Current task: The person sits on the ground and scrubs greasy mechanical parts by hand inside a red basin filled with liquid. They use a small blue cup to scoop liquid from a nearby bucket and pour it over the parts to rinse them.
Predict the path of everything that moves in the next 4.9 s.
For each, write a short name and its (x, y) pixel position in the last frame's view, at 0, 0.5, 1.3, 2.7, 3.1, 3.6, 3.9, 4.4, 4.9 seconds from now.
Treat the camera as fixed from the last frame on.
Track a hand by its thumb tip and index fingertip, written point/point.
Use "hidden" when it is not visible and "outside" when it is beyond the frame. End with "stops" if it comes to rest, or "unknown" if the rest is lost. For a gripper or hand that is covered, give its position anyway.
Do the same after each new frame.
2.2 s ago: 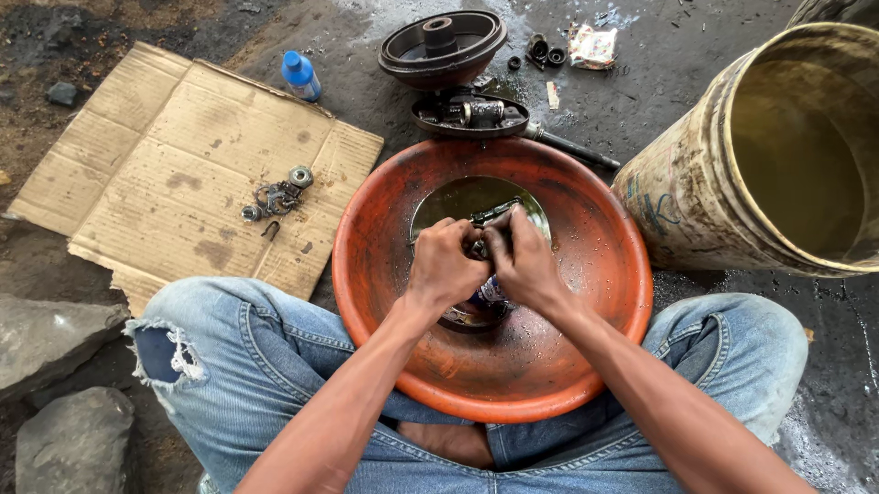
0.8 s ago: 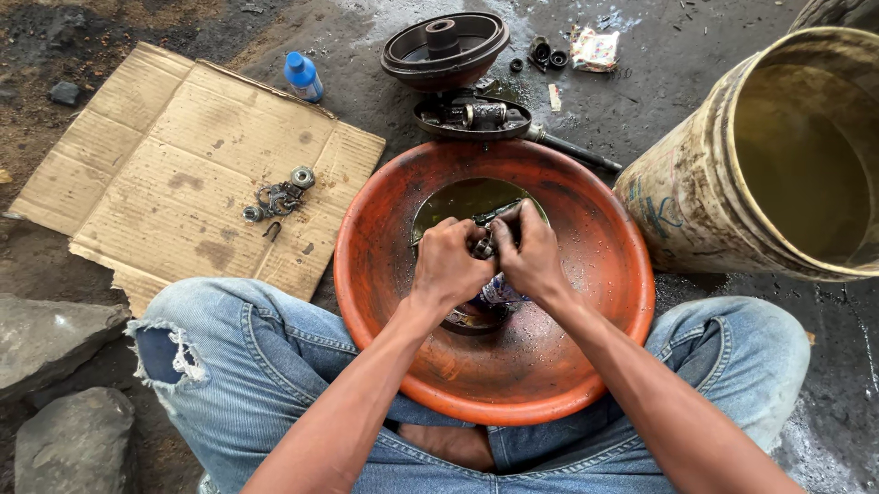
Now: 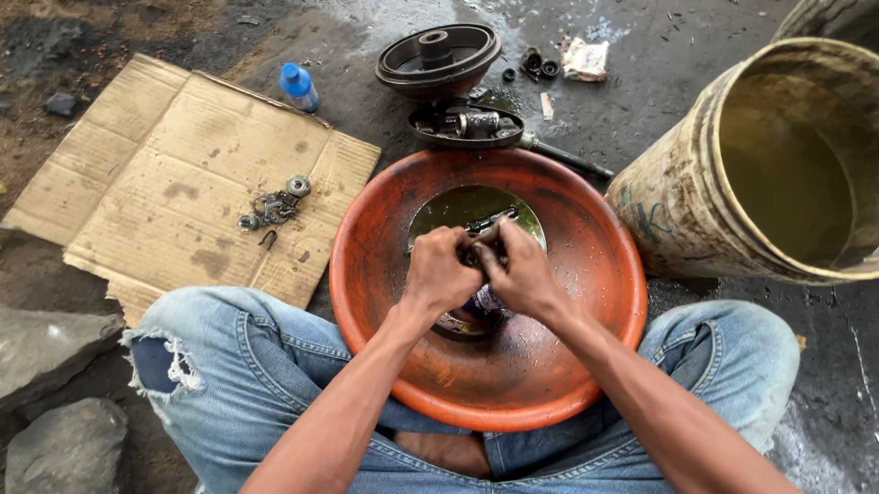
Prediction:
small cylindrical metal part: (470, 255) (470, 244) (476, 246) (481, 246) (483, 240) (471, 240) (465, 236) stops
small dark scouring pad: (489, 239) (517, 245) (502, 225) (506, 223) (511, 223) hidden hidden hidden hidden
left hand: (477, 255)/(469, 250) (488, 254)/(471, 229) (486, 248)/(468, 245) (489, 256)/(468, 246) (497, 251)/(473, 234) (462, 235)/(460, 216) (452, 233)/(459, 220) (446, 228)/(453, 217) (452, 224)/(457, 217)
right hand: (484, 241)/(494, 239) (532, 256)/(541, 244) (490, 228)/(499, 229) (494, 225)/(500, 227) (508, 207)/(514, 206) (481, 244)/(481, 229) (477, 251)/(473, 236) (471, 260)/(468, 241) (471, 257)/(467, 245)

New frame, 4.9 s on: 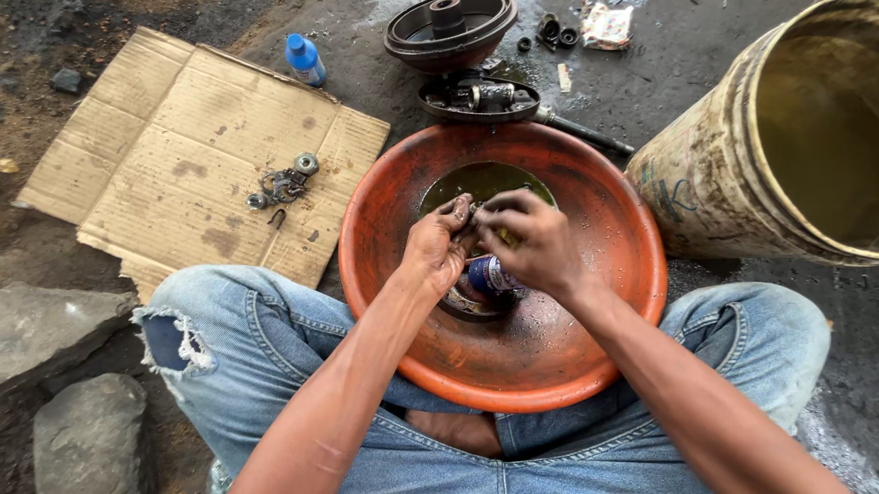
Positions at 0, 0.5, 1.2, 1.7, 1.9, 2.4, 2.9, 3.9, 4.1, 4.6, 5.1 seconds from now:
left hand: (460, 204)/(465, 197) (461, 206)/(463, 196) (463, 220)/(460, 198) (467, 214)/(465, 194) (467, 224)/(466, 198) (468, 219)/(468, 193) (460, 214)/(459, 198) (462, 206)/(466, 193) (465, 211)/(467, 191) (460, 225)/(462, 201) (461, 199)/(470, 195)
right hand: (480, 237)/(476, 225) (487, 237)/(484, 223) (491, 225)/(490, 210) (480, 244)/(475, 229) (498, 238)/(476, 223) (499, 234)/(477, 223) (503, 221)/(482, 207) (502, 226)/(476, 219) (500, 234)/(475, 226) (512, 221)/(487, 210) (485, 236)/(479, 218)

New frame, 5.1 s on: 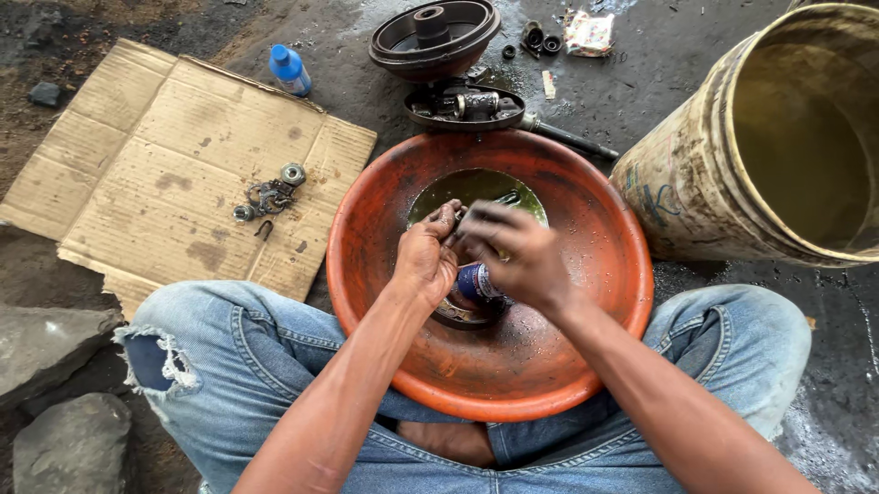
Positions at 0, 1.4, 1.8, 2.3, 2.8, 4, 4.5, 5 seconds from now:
left hand: (447, 205)/(457, 201) (447, 216)/(451, 208) (450, 220)/(454, 205) (447, 214)/(451, 206) (443, 217)/(449, 207) (455, 215)/(464, 210) (451, 209)/(454, 197) (461, 220)/(469, 207)
right hand: (471, 243)/(465, 225) (472, 241)/(467, 231) (473, 237)/(467, 225) (466, 256)/(457, 241) (466, 241)/(460, 228) (507, 199)/(505, 190) (489, 212)/(486, 191) (489, 213)/(491, 212)

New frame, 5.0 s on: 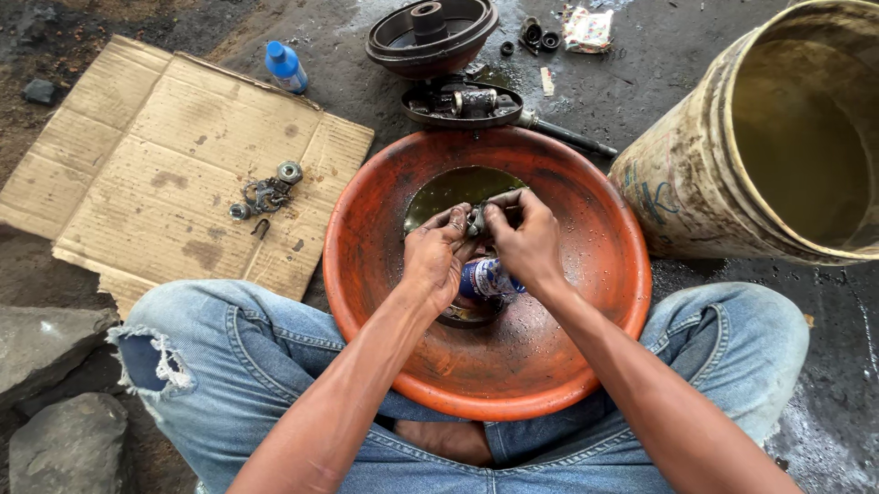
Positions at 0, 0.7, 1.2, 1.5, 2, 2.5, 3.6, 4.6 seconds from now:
left hand: (458, 220)/(467, 208) (454, 221)/(456, 211) (467, 217)/(475, 203) (452, 207)/(465, 210) (467, 223)/(476, 217) (470, 227)/(478, 216) (474, 221)/(469, 210) (468, 224)/(430, 187)
right hand: (486, 213)/(488, 213) (493, 204)/(497, 206) (497, 211)/(493, 210) (507, 201)/(505, 199) (501, 218)/(484, 213) (505, 218)/(488, 212) (488, 215)/(491, 214) (491, 217)/(488, 220)

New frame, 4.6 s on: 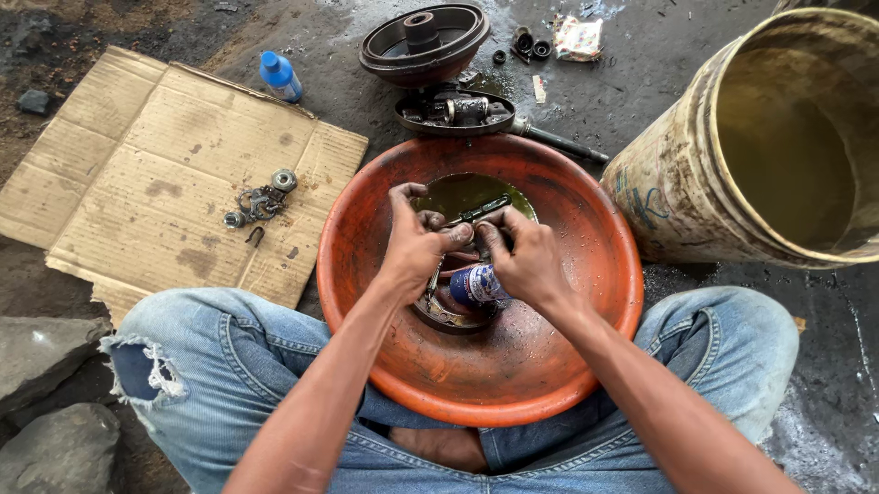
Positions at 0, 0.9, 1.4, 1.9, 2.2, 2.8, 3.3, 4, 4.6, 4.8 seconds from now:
left hand: (466, 229)/(428, 192) (452, 210)/(457, 217) (460, 224)/(466, 218) (457, 227)/(463, 220) (462, 224)/(473, 220) (462, 218)/(470, 217) (464, 223)/(473, 221) (460, 215)/(475, 215) (462, 220)/(462, 222) (464, 220)/(461, 226)
right hand: (488, 221)/(485, 224) (489, 242)/(473, 229) (491, 241)/(473, 236) (495, 230)/(477, 235) (507, 228)/(488, 224) (496, 244)/(473, 239) stops

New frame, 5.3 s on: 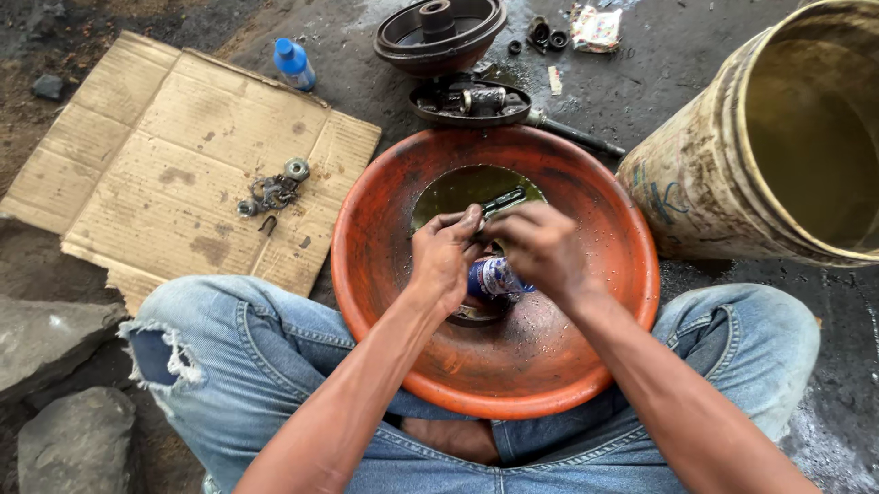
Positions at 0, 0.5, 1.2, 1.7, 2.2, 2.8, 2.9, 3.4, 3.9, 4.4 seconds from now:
small cylindrical metal part: (479, 228) (481, 227) (478, 222) (493, 244) (486, 240) (490, 237) (485, 238) (483, 241) (482, 235) (489, 243)
small dark scouring pad: hidden hidden (522, 197) (506, 241) (504, 239) (504, 225) (505, 235) stops
left hand: (472, 210)/(469, 213) (468, 216)/(459, 218) (462, 208)/(460, 207) (503, 259)/(477, 190) (498, 246)/(465, 181) (501, 237)/(455, 181) (506, 242)/(466, 181) (495, 248)/(476, 184) (496, 238)/(460, 176) (495, 252)/(476, 184)
right hand: (504, 234)/(490, 230) (509, 241)/(489, 233) (520, 198)/(519, 194) (507, 240)/(488, 231) (503, 235)/(490, 221) (507, 226)/(500, 211) (505, 232)/(493, 220) (502, 235)/(485, 228) (517, 228)/(497, 214) (505, 234)/(490, 226)

